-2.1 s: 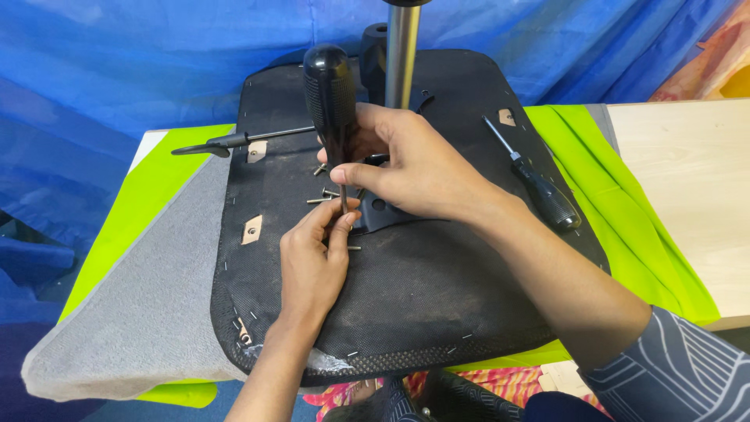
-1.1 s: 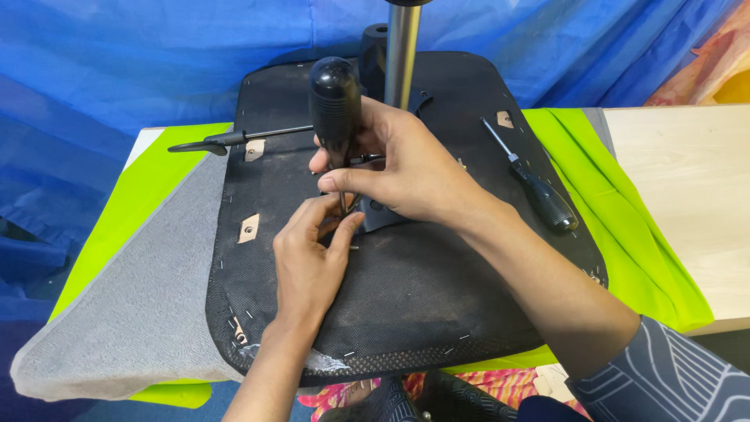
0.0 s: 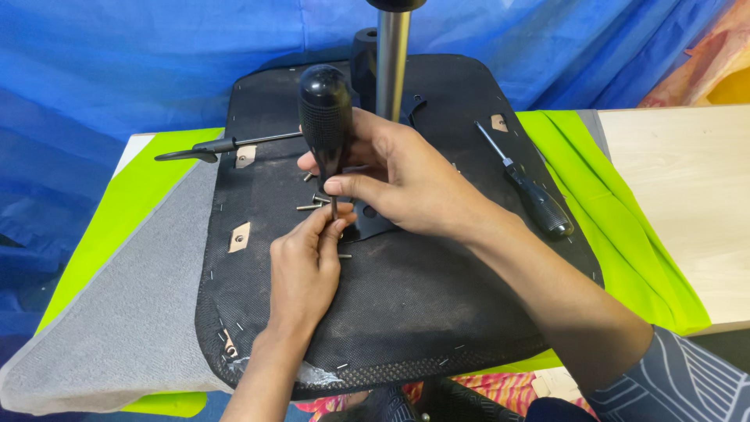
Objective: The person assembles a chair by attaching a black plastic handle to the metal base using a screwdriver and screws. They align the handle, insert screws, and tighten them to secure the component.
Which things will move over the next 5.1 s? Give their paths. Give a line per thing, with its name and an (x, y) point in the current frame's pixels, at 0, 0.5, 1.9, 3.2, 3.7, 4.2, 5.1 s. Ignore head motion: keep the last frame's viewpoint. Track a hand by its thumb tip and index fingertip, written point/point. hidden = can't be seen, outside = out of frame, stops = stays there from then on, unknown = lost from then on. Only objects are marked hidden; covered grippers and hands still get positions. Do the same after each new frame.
large black-handled screwdriver: (327, 131) (311, 121) (348, 147) (333, 122) (343, 120) (344, 121) (313, 118)
left hand: (340, 220)/(345, 204) (343, 224)/(341, 206) (341, 223)/(339, 210) (343, 220)/(350, 206) (345, 219)/(350, 209) (344, 219)/(351, 207) (342, 215)/(325, 183)
right hand: (327, 183)/(308, 132) (324, 184)/(320, 145) (312, 202)/(317, 154) (325, 184)/(342, 148) (328, 180)/(329, 95) (333, 182)/(330, 132) (322, 170)/(316, 115)

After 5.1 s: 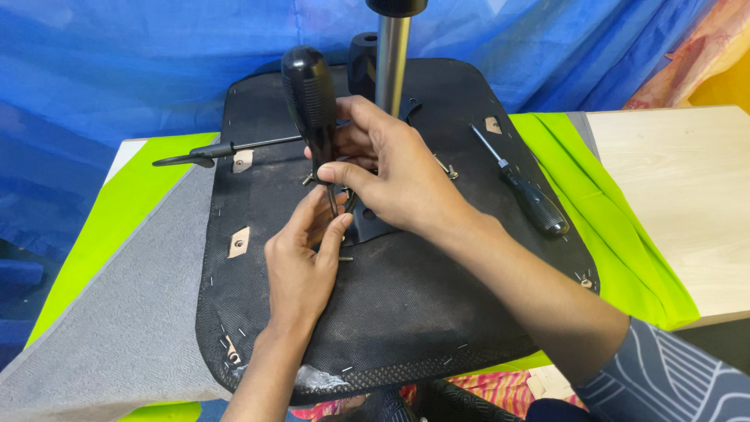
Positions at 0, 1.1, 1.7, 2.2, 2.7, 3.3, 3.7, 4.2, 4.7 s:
large black-handled screwdriver: (315, 120) (330, 137) (309, 137) (320, 131) (322, 129) (312, 128) (320, 128) (311, 130) (341, 127)
left hand: (343, 217)/(326, 184) (346, 232)/(344, 207) (345, 217)/(347, 210) (339, 213)/(341, 204) (339, 216)/(339, 203) (349, 223)/(339, 212) (346, 227)/(345, 212) stops
right hand: (324, 171)/(318, 116) (337, 191)/(311, 143) (330, 188)/(299, 145) (333, 182)/(298, 134) (334, 185)/(289, 123) (331, 182)/(296, 131) (327, 179)/(326, 117) (333, 181)/(300, 127) (341, 172)/(331, 119)

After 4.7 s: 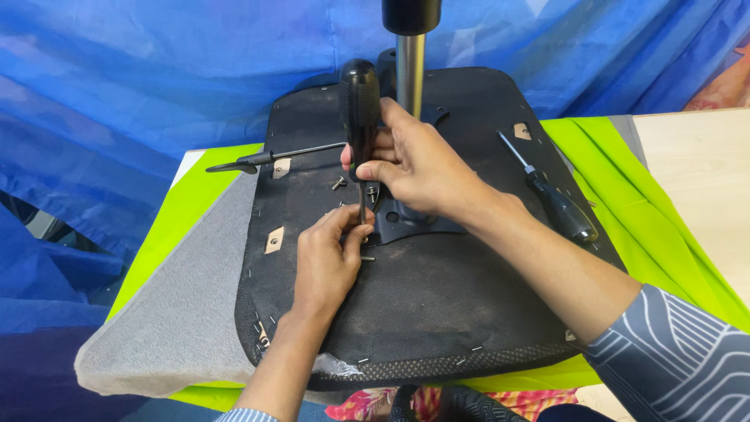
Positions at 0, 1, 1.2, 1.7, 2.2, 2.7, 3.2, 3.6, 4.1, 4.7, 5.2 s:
large black-handled screwdriver: (360, 127) (339, 131) (335, 137) (326, 140) (314, 158) (294, 166) (305, 153) (314, 147) (329, 148) (358, 145) (358, 141)
left hand: (368, 223)/(365, 210) (366, 218)/(363, 206) (355, 222)/(358, 208) (364, 219)/(364, 214) (361, 222)/(358, 216) (343, 227)/(340, 238) (354, 222)/(355, 221) (357, 221)/(355, 220) (359, 225)/(359, 223) (371, 223)/(369, 219) (371, 224)/(372, 216)
right hand: (360, 169)/(351, 120) (354, 176)/(343, 137) (354, 180)/(341, 132) (348, 179)/(308, 117) (350, 199)/(311, 156) (336, 211)/(308, 178) (330, 207)/(305, 161) (344, 195)/(314, 162) (349, 198)/(334, 164) (364, 194)/(346, 142) (365, 194)/(335, 150)

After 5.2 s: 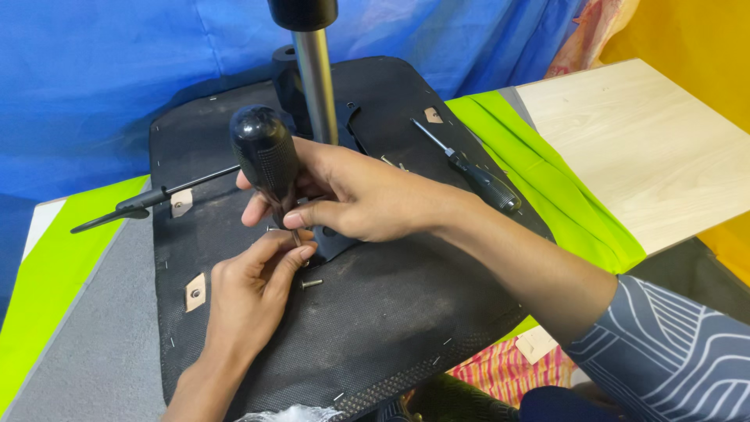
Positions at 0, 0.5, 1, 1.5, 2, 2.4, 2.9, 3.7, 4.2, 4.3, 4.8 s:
large black-handled screwdriver: (270, 164) (253, 156) (227, 154) (248, 157) (252, 150) (242, 152) (262, 159) (240, 161) (242, 176) (241, 178) (286, 184)
left hand: (307, 251)/(305, 241) (291, 246)/(295, 232) (293, 246)/(294, 229) (295, 246)/(299, 240) (293, 247)/(302, 238) (294, 243)/(302, 238) (296, 250)/(299, 237) (295, 248)/(299, 234) (292, 256)/(292, 240) (293, 256)/(291, 240) (298, 252)/(299, 239)
right hand: (292, 225)/(241, 180) (280, 216)/(225, 170) (264, 213)/(220, 154) (282, 217)/(245, 186) (284, 222)/(236, 162) (277, 216)/(231, 183) (283, 216)/(256, 168) (273, 225)/(199, 172) (274, 230)/(246, 197) (270, 230)/(246, 192) (255, 249)/(261, 221)

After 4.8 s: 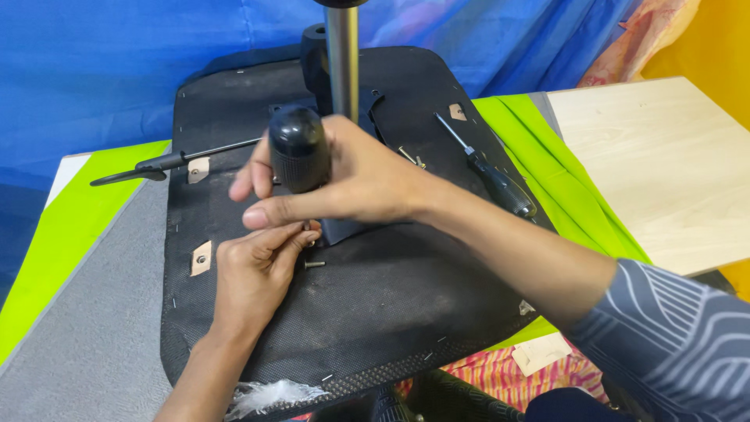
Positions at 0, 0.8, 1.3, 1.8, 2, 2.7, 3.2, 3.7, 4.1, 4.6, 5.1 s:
large black-handled screwdriver: (300, 162) (257, 147) (260, 147) (244, 149) (232, 153) (266, 144) (264, 131) (251, 132) (249, 130) (249, 131) (248, 137)
right hand: (265, 223)/(272, 196) (190, 171)/(236, 181) (260, 213)/(174, 178) (229, 208)/(273, 184) (209, 210)/(255, 195) (240, 195)/(285, 189) (241, 167)/(279, 160) (236, 177)/(272, 170) (233, 173)/(274, 161) (224, 180)/(232, 175) (214, 182)/(258, 179)

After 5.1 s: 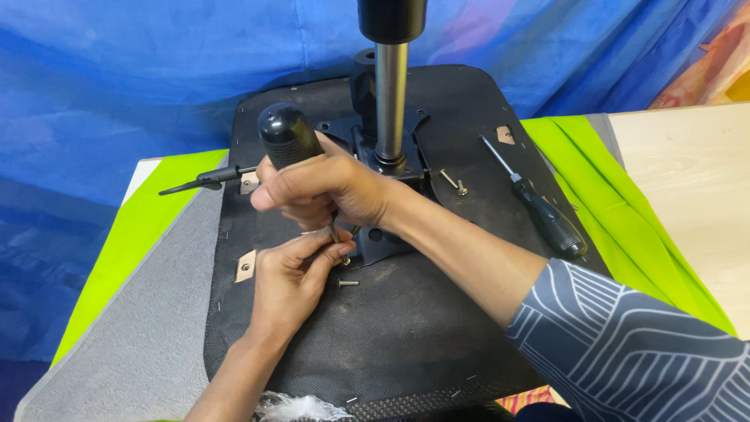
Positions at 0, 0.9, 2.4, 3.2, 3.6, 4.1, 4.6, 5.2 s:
large black-handled screwdriver: (298, 158) (340, 148) (334, 151) (331, 157) (364, 155) (488, 119) (513, 171) (493, 200)
long metal screw: hidden hidden hidden hidden hidden (310, 250) (371, 286) hidden
left hand: (343, 247)/(345, 237) (347, 249)/(353, 236) (345, 257)/(351, 245) (353, 257)/(361, 246) (354, 261)/(361, 241) (302, 242)/(310, 206) (389, 255)/(394, 245) (414, 242)/(426, 229)
right hand: (265, 199)/(304, 197) (292, 143)/(314, 180) (292, 149)/(308, 174) (271, 169)/(318, 183) (309, 130)/(344, 173) (453, 71)/(474, 99) (469, 199)/(501, 176) (461, 222)/(475, 216)

